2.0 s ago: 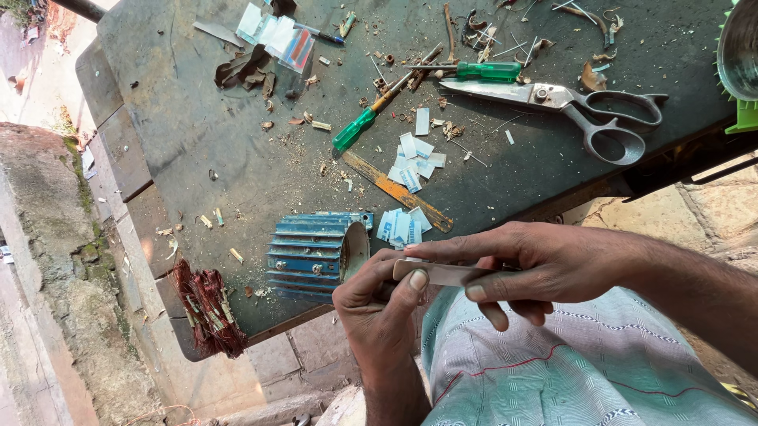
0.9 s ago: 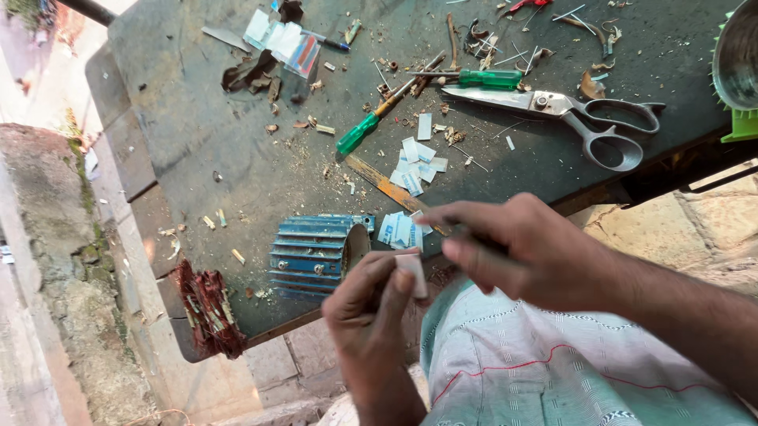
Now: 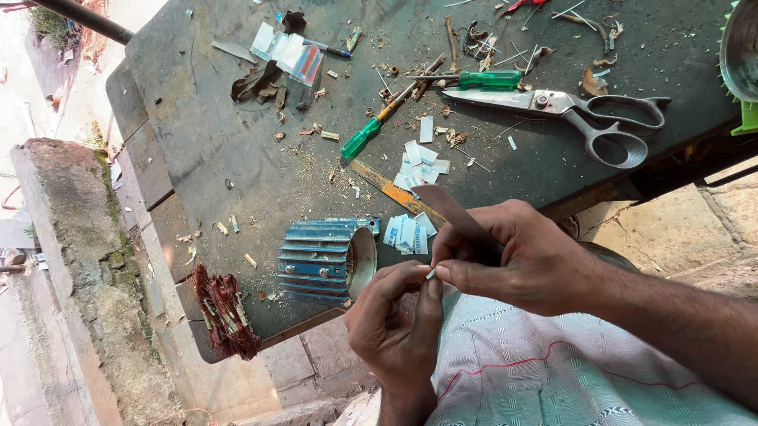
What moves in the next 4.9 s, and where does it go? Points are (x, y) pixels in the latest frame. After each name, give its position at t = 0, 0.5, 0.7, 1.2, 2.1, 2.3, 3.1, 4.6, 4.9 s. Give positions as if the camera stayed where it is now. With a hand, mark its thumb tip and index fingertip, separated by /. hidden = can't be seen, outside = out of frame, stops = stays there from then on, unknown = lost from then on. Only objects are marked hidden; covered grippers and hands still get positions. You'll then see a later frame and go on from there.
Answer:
flat metal strip with rounded end: (456, 218) (454, 221) (456, 221) (461, 217) (400, 278) (390, 290) (411, 251) (402, 235) (390, 261)
small white insulation paper piece: (432, 275) (440, 291) (442, 293) (444, 309) hidden hidden (360, 307) (388, 251) (390, 263)
left hand: (434, 279)/(424, 267) (424, 282)/(425, 280) (420, 285)/(426, 281) (424, 298)/(426, 292) (403, 293)/(401, 296) (392, 310)/(396, 306) (344, 309)/(352, 305) (391, 270)/(400, 273) (385, 289)/(399, 299)
right hand: (444, 277)/(440, 275) (443, 288)/(444, 285) (446, 288)/(450, 289) (449, 301)/(451, 299) (412, 294)/(422, 281) (411, 299)/(415, 294) (430, 263)/(421, 289) (413, 259)/(394, 212) (409, 280)/(380, 233)

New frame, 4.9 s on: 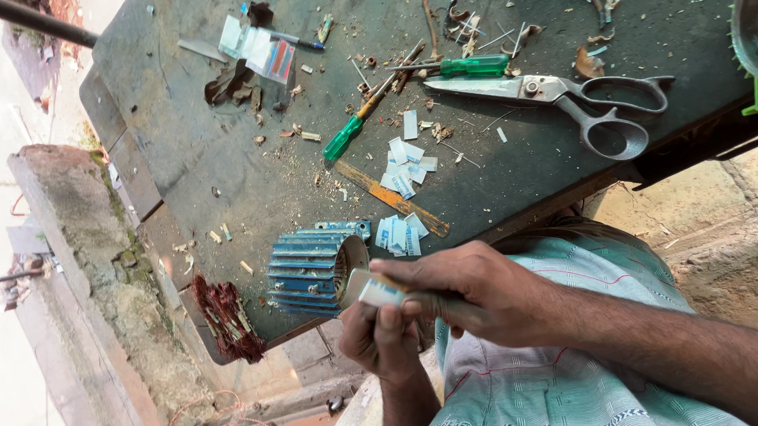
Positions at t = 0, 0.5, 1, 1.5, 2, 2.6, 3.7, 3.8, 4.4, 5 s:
flat metal strip with rounded end: (385, 288) (418, 239) (428, 207) (417, 221) (420, 227) (425, 262) (428, 286) (430, 287) (434, 304) (425, 298)
small white insulation paper piece: (383, 295) (357, 318) (392, 167) stops
small white insulation paper piece: hidden hidden hidden (394, 237) (391, 243) hidden (403, 270) (404, 274) hidden hidden
left hand: (385, 311)/(402, 314) (360, 335)/(363, 334) (401, 235)/(382, 235) (399, 236)/(386, 239) (394, 250)/(389, 236) (407, 278)/(404, 261) (407, 290)/(404, 273) (407, 291)/(405, 276) (408, 299)/(409, 283) (424, 317)/(417, 296)
right hand: (407, 306)/(371, 258) (426, 252)/(397, 245) (452, 218)/(414, 201) (438, 231)/(405, 211) (435, 243)/(405, 208) (438, 279)/(398, 237) (440, 301)/(397, 264) (449, 305)/(396, 262) (474, 347)/(402, 272) (473, 317)/(397, 270)

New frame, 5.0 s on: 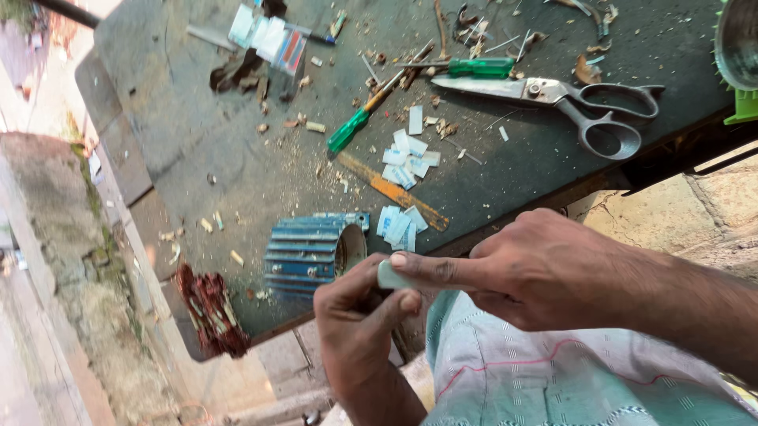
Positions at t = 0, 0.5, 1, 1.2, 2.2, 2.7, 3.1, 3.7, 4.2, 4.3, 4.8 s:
flat metal strip with rounded end: (420, 278) (438, 197) (438, 229) (452, 255) (422, 206) (394, 258) (392, 266) (429, 195) (422, 240) (414, 252) (424, 217)
small white insulation paper piece: hidden (410, 262) (417, 276) (419, 275) (411, 285) (409, 276) (408, 268) (406, 256) (385, 263) (383, 268) (384, 252)
left hand: (418, 295)/(412, 276) (414, 266)/(402, 256) (427, 281)/(411, 267) (428, 284)/(414, 268) (396, 280)/(392, 277) (395, 276)/(390, 278) (388, 289)/(399, 272) (397, 258)/(399, 247) (399, 265)/(359, 222) (393, 266)/(375, 234) (399, 262)/(410, 261)
right hand: (465, 299)/(395, 248) (433, 250)/(420, 257) (431, 283)/(399, 231) (435, 280)/(441, 263) (426, 225)/(413, 232) (409, 273)/(417, 263) (410, 277)/(426, 277) (420, 240)/(435, 229) (419, 274)/(427, 259) (423, 279)/(433, 266) (419, 258)/(422, 262)

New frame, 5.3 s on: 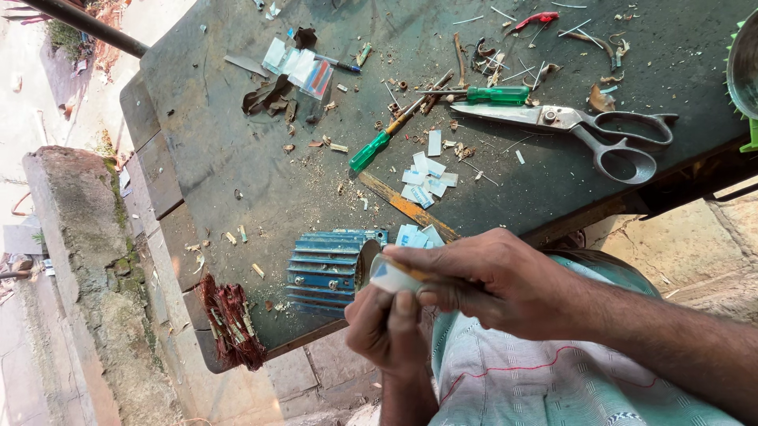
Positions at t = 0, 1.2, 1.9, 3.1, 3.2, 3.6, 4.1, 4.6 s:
flat metal strip with rounded end: (420, 275) (431, 274) (445, 246) (437, 286) (437, 289) (435, 295) (447, 291) (468, 215)
small white insulation paper piece: (393, 278) (401, 285) (419, 257) (414, 272) (413, 273) (421, 273) (433, 273) (445, 272)
left hand: (398, 292)/(410, 303) (392, 289)/(393, 272) (424, 267)/(423, 258) (416, 289)/(416, 275) (416, 291)/(419, 282) (411, 288)/(418, 287) (444, 307)/(436, 286) (441, 281)/(434, 267)
right hand: (424, 303)/(386, 247) (435, 296)/(415, 259) (460, 263)/(419, 219) (465, 310)/(402, 257) (479, 312)/(413, 260) (461, 334)/(397, 265) (476, 313)/(412, 252) (464, 269)/(457, 274)

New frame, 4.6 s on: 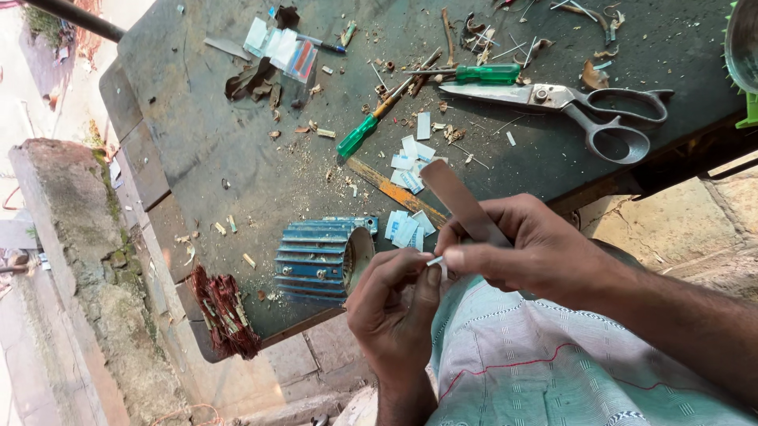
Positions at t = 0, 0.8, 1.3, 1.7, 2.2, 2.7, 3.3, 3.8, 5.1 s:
flat metal strip with rounded end: (458, 202) (452, 241) (449, 237) (447, 223) (424, 254) (393, 285) (388, 296) (408, 241) (393, 263)
small white insulation paper piece: (436, 262) (438, 282) (444, 301) (441, 311) (433, 297) hidden hidden (384, 292) (370, 277)
left hand: (432, 270)/(424, 257) (440, 285)/(430, 278) (426, 293)/(429, 288) (426, 294)/(423, 291) (418, 286)/(415, 284) (399, 305)/(399, 303) (382, 322)/(398, 310) (368, 291)/(374, 288) (382, 285)/(399, 283)
right hand: (454, 258)/(449, 263) (451, 293)/(456, 281) (450, 296)/(454, 293) (446, 285)/(444, 298) (436, 275)/(431, 266) (410, 300)/(419, 298) (402, 319)/(406, 310) (414, 272)/(426, 270) (404, 278)/(377, 215)

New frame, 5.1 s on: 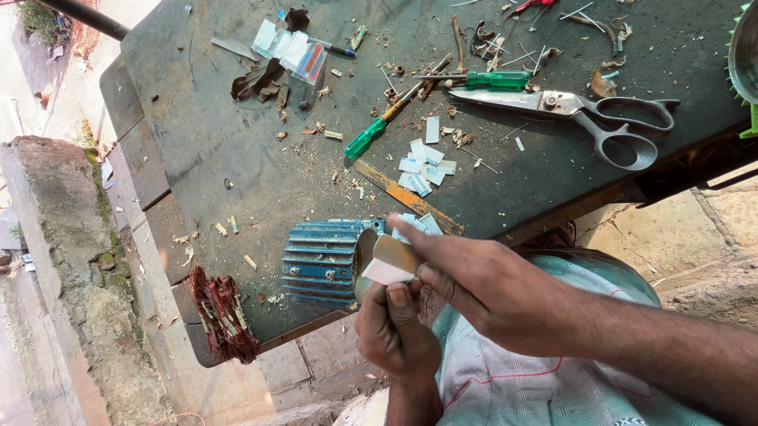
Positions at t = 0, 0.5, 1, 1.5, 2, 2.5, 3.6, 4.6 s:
flat metal strip with rounded end: (409, 260) (408, 317) (464, 186) (472, 193) (454, 221) (464, 238) (457, 286) (456, 299)
small white insulation paper piece: (386, 273) (390, 309) (380, 216) (407, 154) stops
small white insulation paper piece: hidden hidden hidden (409, 236) (407, 233) (422, 251) (432, 272) hidden
left hand: (393, 283)/(409, 281) (401, 331)/(417, 325) (384, 234)/(404, 241) (417, 235)/(399, 235) (418, 239)/(398, 230) (433, 264)/(431, 250) (440, 290)/(441, 279) (433, 294)/(435, 284)
right hand: (419, 275)/(393, 211) (415, 325)/(375, 291) (501, 204)/(444, 178) (496, 206)/(448, 181) (477, 226)/(435, 205) (487, 258)/(445, 213) (472, 299)/(429, 257) (499, 355)/(424, 270)

